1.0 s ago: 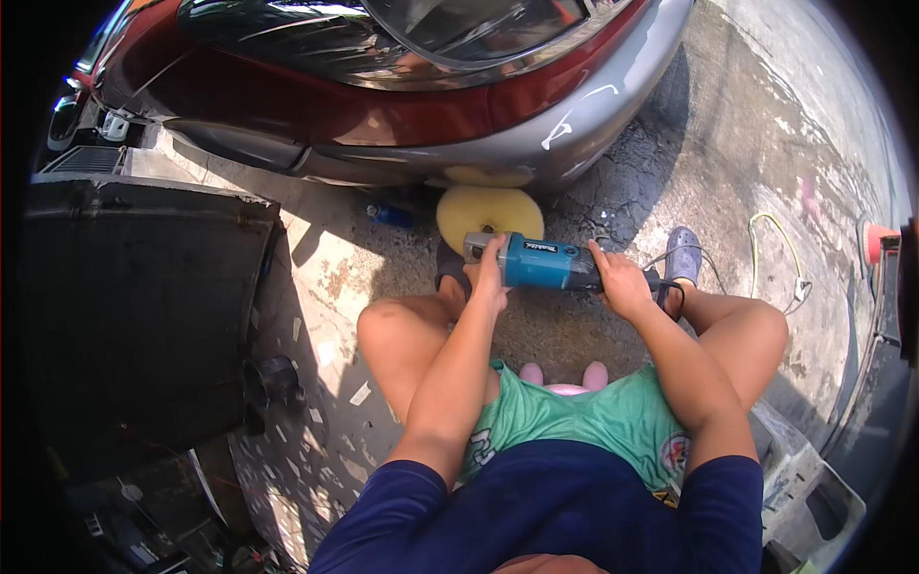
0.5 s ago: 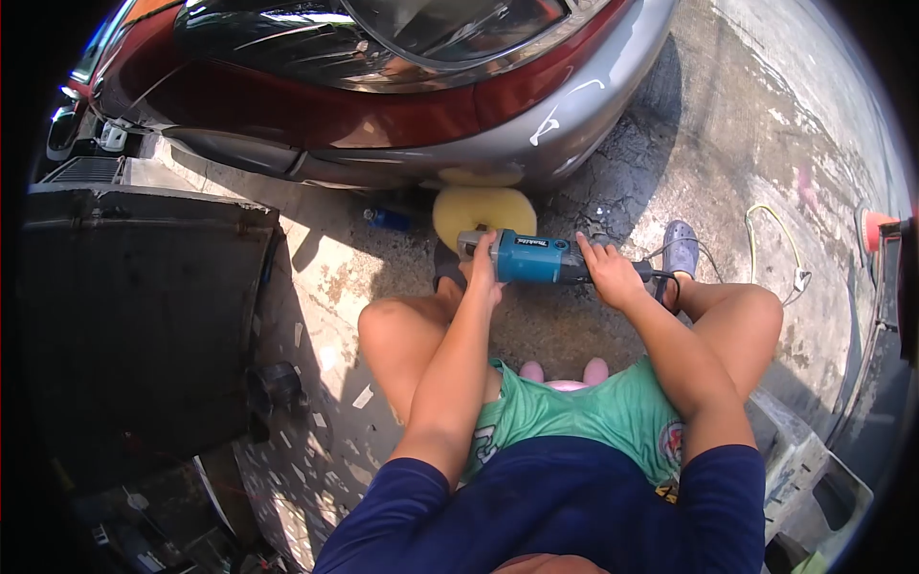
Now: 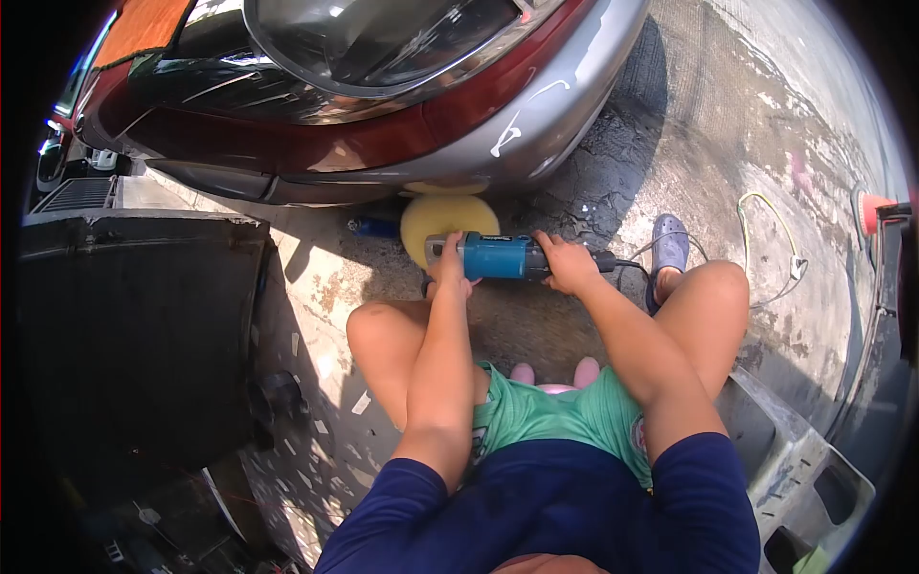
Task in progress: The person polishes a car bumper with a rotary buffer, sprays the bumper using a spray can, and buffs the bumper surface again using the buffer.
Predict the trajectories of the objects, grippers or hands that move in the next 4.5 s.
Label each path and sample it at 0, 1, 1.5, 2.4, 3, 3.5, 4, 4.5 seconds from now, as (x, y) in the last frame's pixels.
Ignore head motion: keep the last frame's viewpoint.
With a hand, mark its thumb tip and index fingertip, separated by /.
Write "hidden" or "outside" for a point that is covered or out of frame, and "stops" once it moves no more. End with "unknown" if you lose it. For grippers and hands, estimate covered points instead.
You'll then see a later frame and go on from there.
teal rotary buffer with yellow pad: (492, 255) (535, 264) (446, 258) (479, 258) (551, 261) (531, 261) (458, 256) (449, 257)
left hand: (459, 229)/(451, 246) (504, 237)/(508, 246) (416, 230)/(421, 242) (445, 237)/(460, 241) (517, 240)/(535, 241) (494, 241)/(511, 242) (420, 230)/(431, 238) (418, 225)/(403, 244)
right hand: (546, 284)/(536, 232) (594, 297)/(589, 251) (511, 279)/(506, 243) (541, 284)/(529, 238) (609, 290)/(602, 243) (591, 280)/(582, 245) (525, 274)/(516, 238) (508, 290)/(503, 248)

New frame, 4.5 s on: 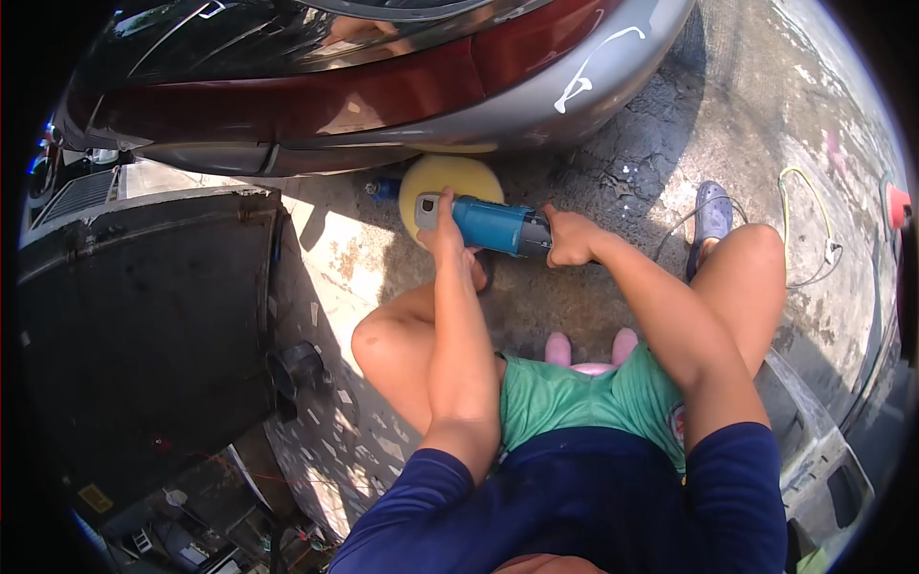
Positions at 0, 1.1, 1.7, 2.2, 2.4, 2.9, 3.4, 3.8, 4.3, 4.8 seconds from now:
teal rotary buffer with yellow pad: (485, 224) (598, 232) (584, 226) (609, 246) (613, 250) (606, 243) (598, 237) (594, 234) (588, 228) (587, 221)
left hand: (449, 188)/(430, 209) (565, 198)/(579, 205) (545, 192)/(553, 201) (554, 230)/(544, 214) (560, 239)/(539, 215) (553, 224)/(547, 213) (547, 214)/(547, 211) (544, 212)/(547, 212) (548, 204)/(552, 208) (548, 189)/(547, 206)
right hand: (552, 262)/(545, 214) (678, 270)/(669, 223) (662, 255)/(648, 210) (696, 266)/(680, 212) (700, 271)/(687, 217) (692, 259)/(672, 208) (683, 257)/(661, 206) (678, 254)/(654, 205) (671, 247)/(648, 199) (664, 241)/(643, 200)

